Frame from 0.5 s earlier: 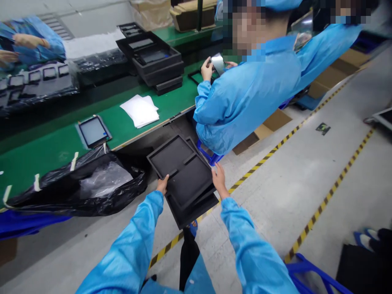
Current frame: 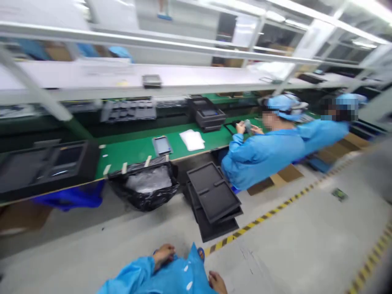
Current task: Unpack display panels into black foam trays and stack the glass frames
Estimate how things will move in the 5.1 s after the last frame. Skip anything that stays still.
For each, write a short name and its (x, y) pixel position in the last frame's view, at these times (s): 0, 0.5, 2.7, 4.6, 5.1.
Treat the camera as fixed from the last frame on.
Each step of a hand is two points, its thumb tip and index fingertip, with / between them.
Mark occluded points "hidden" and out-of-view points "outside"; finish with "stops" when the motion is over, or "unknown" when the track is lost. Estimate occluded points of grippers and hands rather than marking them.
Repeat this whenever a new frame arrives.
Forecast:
left hand: (184, 249)/(178, 248) (78, 249)/(81, 251) outside/(5, 179) unknown

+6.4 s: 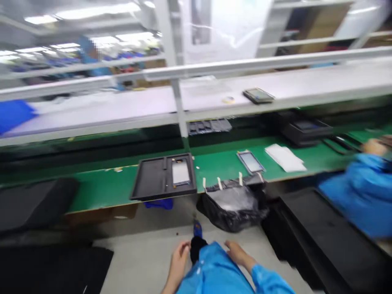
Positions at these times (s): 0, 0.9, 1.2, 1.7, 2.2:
glass frame in clear sleeve: (251, 162) (251, 162) (246, 157) (248, 156) (240, 161)
left hand: (188, 242)/(190, 241) (237, 216)/(232, 216) (237, 213)/(233, 212) (235, 210)/(233, 209) (242, 190)/(239, 190)
right hand: (223, 247)/(219, 241) (256, 168)/(247, 165) (253, 166)/(244, 164) (253, 163)/(246, 160) (255, 165)/(252, 163)

